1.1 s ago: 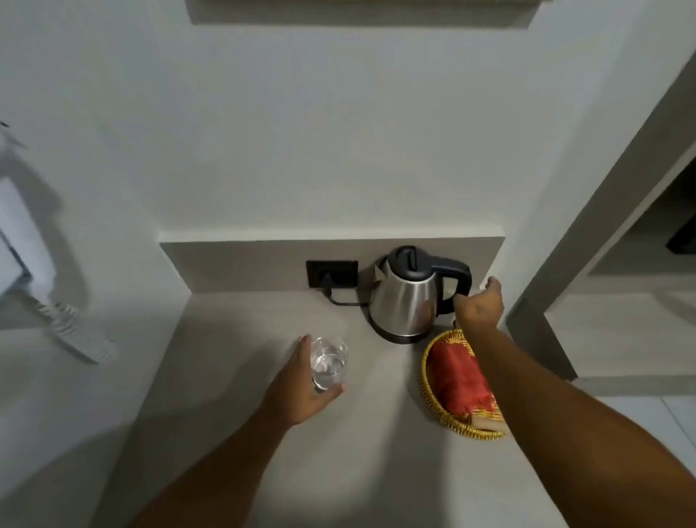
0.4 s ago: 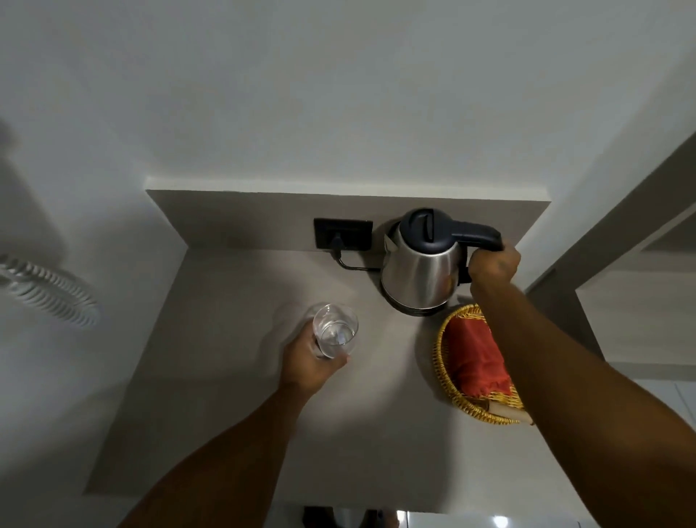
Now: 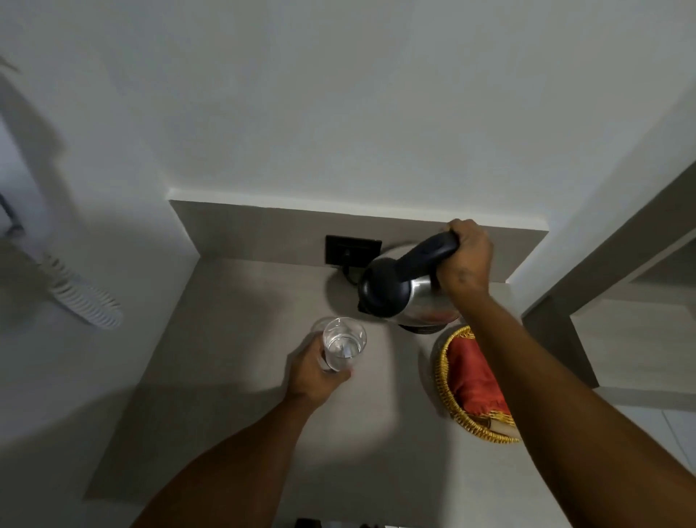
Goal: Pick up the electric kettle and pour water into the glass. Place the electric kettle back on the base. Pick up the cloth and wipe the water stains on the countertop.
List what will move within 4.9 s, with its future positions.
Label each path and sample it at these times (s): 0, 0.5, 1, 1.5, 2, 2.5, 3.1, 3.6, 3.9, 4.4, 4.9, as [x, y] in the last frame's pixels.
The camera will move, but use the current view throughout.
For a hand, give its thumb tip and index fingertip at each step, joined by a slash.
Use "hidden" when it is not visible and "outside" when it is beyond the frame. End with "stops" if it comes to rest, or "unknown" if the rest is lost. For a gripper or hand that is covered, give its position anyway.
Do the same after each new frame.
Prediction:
stainless steel electric kettle: [411, 287] [392, 278] [393, 275] [390, 280] [395, 283] [405, 294] [424, 284] stops
clear drinking glass: [343, 344] [346, 344] [347, 344] [345, 345] [345, 344] [343, 345] [337, 349] [337, 348] [335, 346] [335, 346] [332, 333]
red cloth: [473, 377] [473, 377] [473, 377] [473, 377] [473, 377] [473, 377] [473, 377] [473, 377] [479, 378] [447, 345] [368, 366]
left hand: [354, 375]/[339, 342] [352, 374]/[337, 343] [355, 375]/[337, 343] [353, 372]/[338, 343] [352, 375]/[338, 341] [350, 374]/[336, 336] [348, 377]/[339, 334] [345, 378]/[340, 337] [344, 374]/[311, 331] [333, 375]/[302, 334] [351, 354]/[329, 316]
right hand: [447, 240]/[435, 241] [387, 238]/[384, 237] [381, 234]/[381, 233] [381, 237]/[379, 239] [390, 239]/[387, 239] [441, 247]/[429, 249] [484, 269]/[480, 259] [481, 305]/[504, 294] [448, 354]/[470, 348] [432, 341]/[458, 326] [351, 378]/[366, 356]

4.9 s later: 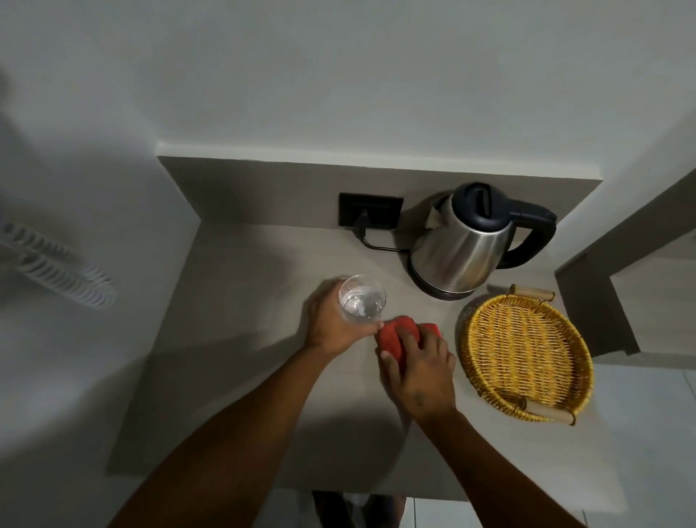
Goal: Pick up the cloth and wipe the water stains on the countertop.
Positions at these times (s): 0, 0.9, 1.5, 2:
clear drinking glass: [361, 300] [304, 272] [365, 312] [365, 316]
red cloth: [402, 337] [325, 323] [413, 318] [443, 298]
left hand: [385, 327]/[359, 284] [332, 293]/[305, 256] [384, 344]/[365, 296] [382, 350]/[364, 299]
right hand: [385, 351]/[400, 327] [308, 334]/[315, 309] [393, 326]/[408, 305] [435, 304]/[449, 288]

